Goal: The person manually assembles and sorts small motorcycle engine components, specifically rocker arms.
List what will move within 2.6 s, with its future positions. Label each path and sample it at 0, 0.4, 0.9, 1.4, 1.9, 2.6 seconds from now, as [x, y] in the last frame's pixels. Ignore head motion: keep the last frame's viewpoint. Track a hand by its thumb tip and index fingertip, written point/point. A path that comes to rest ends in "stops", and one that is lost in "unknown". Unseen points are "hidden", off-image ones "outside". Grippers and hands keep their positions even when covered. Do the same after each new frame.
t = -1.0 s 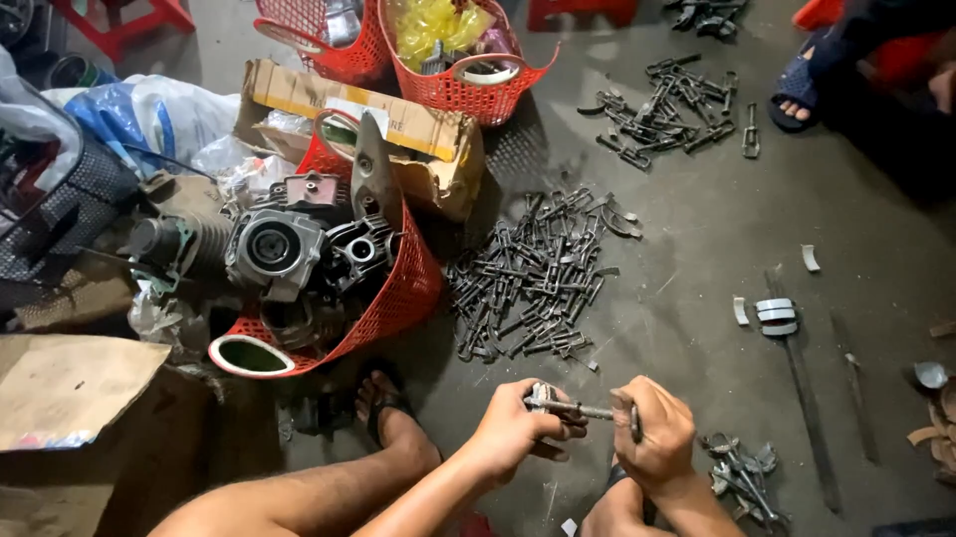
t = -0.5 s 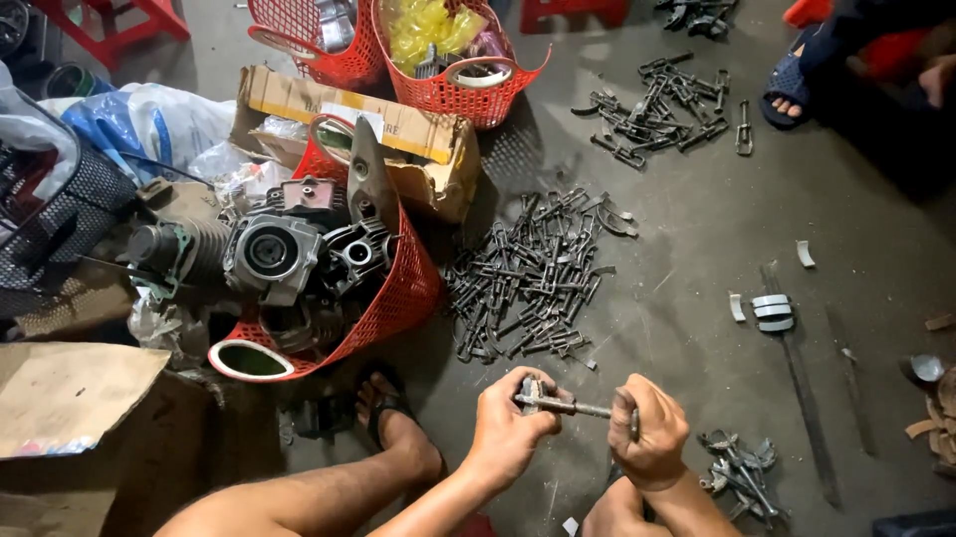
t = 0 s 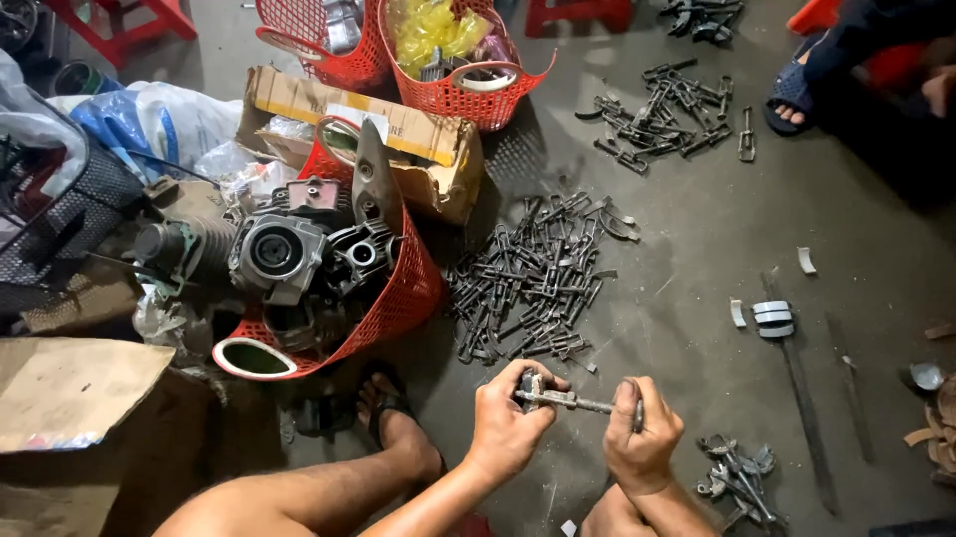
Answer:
metal rocker arm assembly with T-handled screw: [572, 401] [559, 394] [562, 397] [547, 436] [536, 429] [535, 415]
left hand: [547, 406]/[549, 386] [535, 399]/[547, 354] [489, 316]/[531, 322] [451, 314]/[527, 297] [434, 330]/[508, 289] [462, 411]/[489, 298]
right hand: [627, 381]/[623, 389] [592, 399]/[593, 414] [593, 402]/[598, 424] [571, 451]/[578, 434] [564, 444]/[573, 427] [571, 427]/[576, 411]

